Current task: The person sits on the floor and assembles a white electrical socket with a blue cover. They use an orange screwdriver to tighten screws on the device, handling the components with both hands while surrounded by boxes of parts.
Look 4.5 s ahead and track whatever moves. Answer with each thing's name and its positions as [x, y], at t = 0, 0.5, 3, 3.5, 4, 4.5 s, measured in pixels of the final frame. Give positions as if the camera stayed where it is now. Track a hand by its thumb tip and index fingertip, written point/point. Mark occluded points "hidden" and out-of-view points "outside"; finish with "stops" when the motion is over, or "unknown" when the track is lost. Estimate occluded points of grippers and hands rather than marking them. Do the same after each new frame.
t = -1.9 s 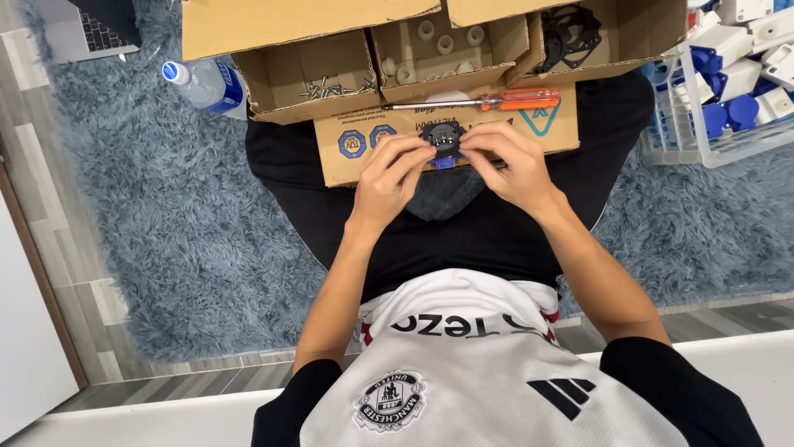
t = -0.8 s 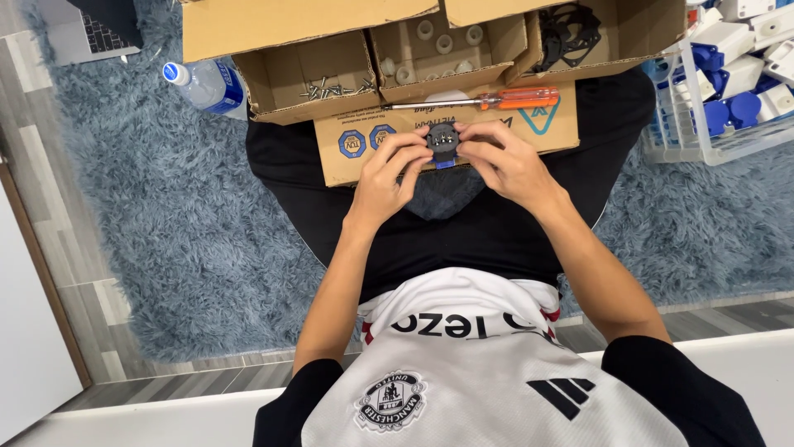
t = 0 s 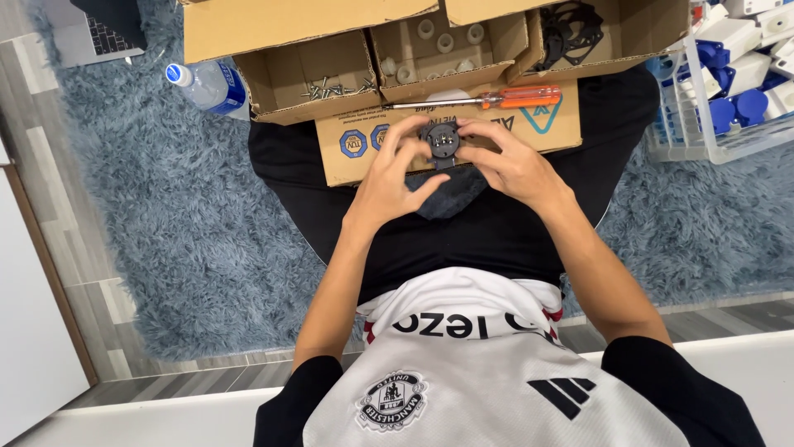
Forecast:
blue socket cover with black terminal block: [443, 143] [449, 151] [408, 145] [373, 147] [404, 157] [436, 168]
black rubber gasket: [432, 142] [435, 153] [401, 148] hidden hidden hidden
white socket housing: hidden hidden hidden [498, 94] [447, 143] [436, 137]
left hand: [447, 175]/[430, 158] [454, 175]/[434, 139] [425, 174]/[386, 123] [360, 159]/[365, 119] [422, 182]/[389, 131] [448, 184]/[431, 142]
right hand: [467, 151]/[454, 150] [469, 136]/[463, 127] unknown

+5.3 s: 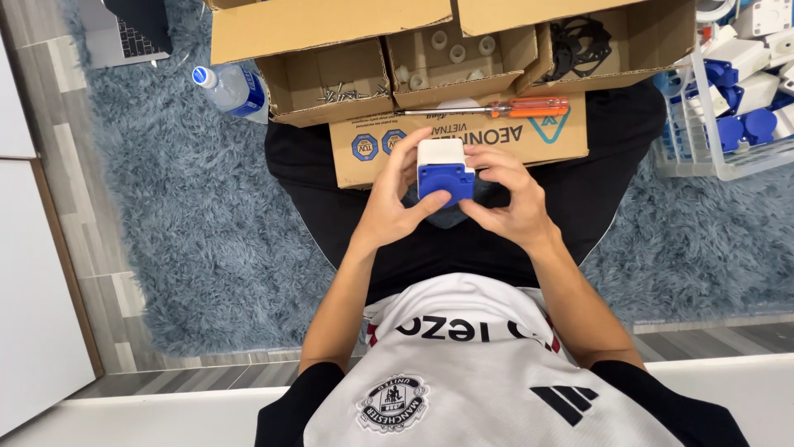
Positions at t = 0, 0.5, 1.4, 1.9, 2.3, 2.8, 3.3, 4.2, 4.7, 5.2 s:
blue socket cover with black terminal block: [445, 184] [449, 195] [434, 176] [422, 160] [417, 153] [413, 149] [413, 149] [419, 156] [419, 165] [418, 169]
white socket housing: [442, 154] [442, 165] [427, 149] [420, 131] [416, 126] [414, 123] [417, 125] [421, 131] [420, 139] [417, 140]
small white cable grommet: hidden hidden hidden hidden hidden [468, 62] [472, 141] [451, 143] stops
left hand: [453, 200]/[429, 128] [456, 220]/[429, 143] [445, 196]/[419, 130] [426, 160]/[414, 126] [418, 150]/[414, 122] [413, 149]/[412, 121] [413, 146]/[411, 115] [421, 158]/[414, 117] [427, 174]/[415, 120] [429, 181]/[414, 120]
right hand: [451, 194]/[480, 174] [459, 202]/[465, 143] [468, 146]/[467, 108] [419, 72]/[438, 71] [411, 53]/[447, 64] [459, 94]/[461, 59] [473, 146]/[469, 127] [451, 149]/[449, 134] stops

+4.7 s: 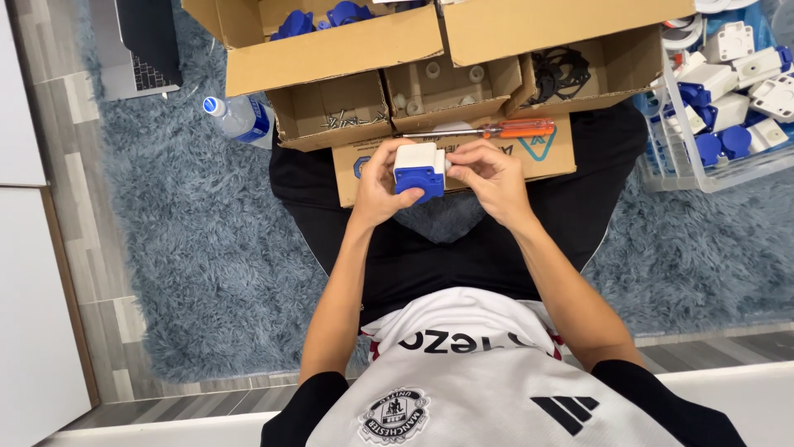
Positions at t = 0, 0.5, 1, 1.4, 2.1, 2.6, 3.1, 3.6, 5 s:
blue socket cover with black terminal block: [419, 183] [419, 186] [411, 185] [433, 193] [452, 175] [438, 161] [430, 164] stops
white socket housing: [419, 158] [417, 159] [426, 194] [426, 173] [434, 162] [424, 152] [428, 180] stops
small white cable grommet: [448, 164] [446, 163] [439, 196] hidden hidden hidden hidden hidden hidden
orange screwdriver: [488, 130] [488, 130] [488, 130] [488, 130] [488, 130] [489, 132] [535, 147] [456, 103] [495, 89]
left hand: [426, 190]/[414, 141] [429, 197]/[413, 141] [391, 166]/[419, 170] [426, 188]/[422, 164] [453, 174]/[429, 155] [430, 157]/[424, 142] [346, 198]/[335, 185] [349, 207]/[324, 189] [303, 190]/[298, 175]
right hand: [445, 167]/[447, 155] [444, 165]/[447, 158] [433, 206]/[443, 185] [460, 174]/[455, 196] [518, 151]/[530, 139] [530, 137]/[535, 118] [595, 159]/[603, 145] [512, 107]/[549, 86] [576, 84]/[599, 71]

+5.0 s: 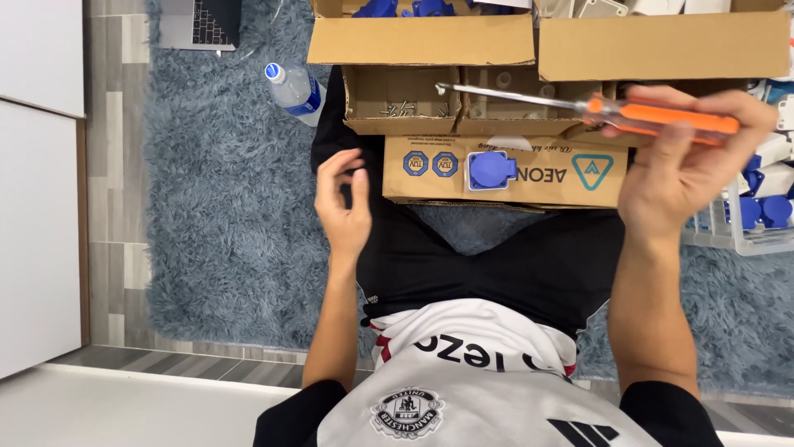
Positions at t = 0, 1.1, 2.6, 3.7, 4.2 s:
orange screwdriver: [593, 108] [626, 177] [601, 165] [650, 156] [620, 143]
small metal screw: [440, 88] [445, 157] [443, 172] [533, 191] [543, 177]
left hand: [359, 171]/[357, 155] [433, 160]/[437, 150] [442, 176]/[444, 173] [492, 197]/[509, 157] [505, 206]/[512, 163]
right hand: [679, 119]/[703, 111] [736, 189]/[743, 177] [676, 152]/[688, 144] [692, 144]/[791, 84] [640, 135]/[712, 82]

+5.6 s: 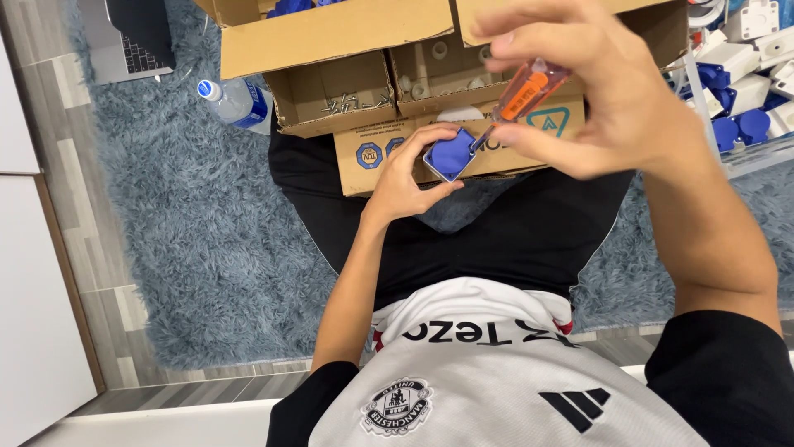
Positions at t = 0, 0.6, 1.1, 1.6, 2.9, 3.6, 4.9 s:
orange screwdriver: [511, 109] [510, 107] [514, 106] [507, 109] [499, 115] [503, 112] [504, 126]
right hand: [495, 127]/[506, 44] [490, 120]/[505, 54] [472, 139]/[519, 46] [511, 123]/[505, 44] [504, 130]/[500, 57] [530, 120]/[503, 47] [534, 132]/[500, 65]

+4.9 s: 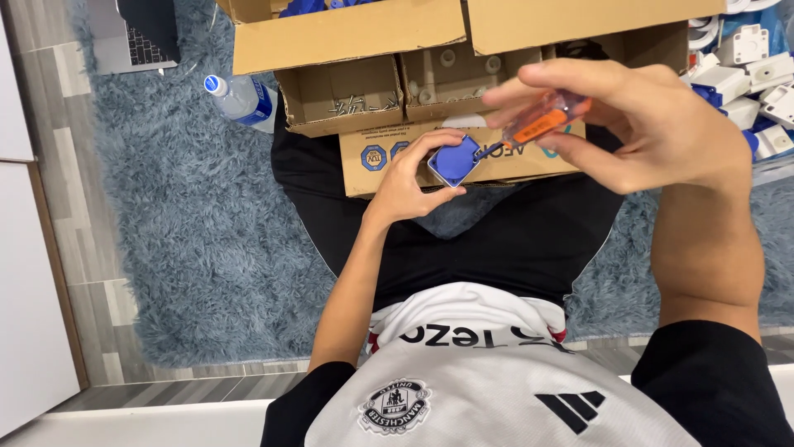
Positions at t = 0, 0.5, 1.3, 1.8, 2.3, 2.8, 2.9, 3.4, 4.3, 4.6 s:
orange screwdriver: [520, 132] [520, 129] [519, 133] [524, 132] [516, 136] [515, 128] [524, 124] [527, 102] [407, 85] [453, 88]
right hand: [547, 139]/[521, 72] [489, 142]/[522, 83] [534, 146]/[520, 78] [490, 149]/[521, 84] [523, 156]/[519, 94] [504, 131]/[524, 94] [525, 118]/[553, 82] [614, 95]/[589, 61] [440, 84]/[454, 63] [511, 91]/[539, 74]

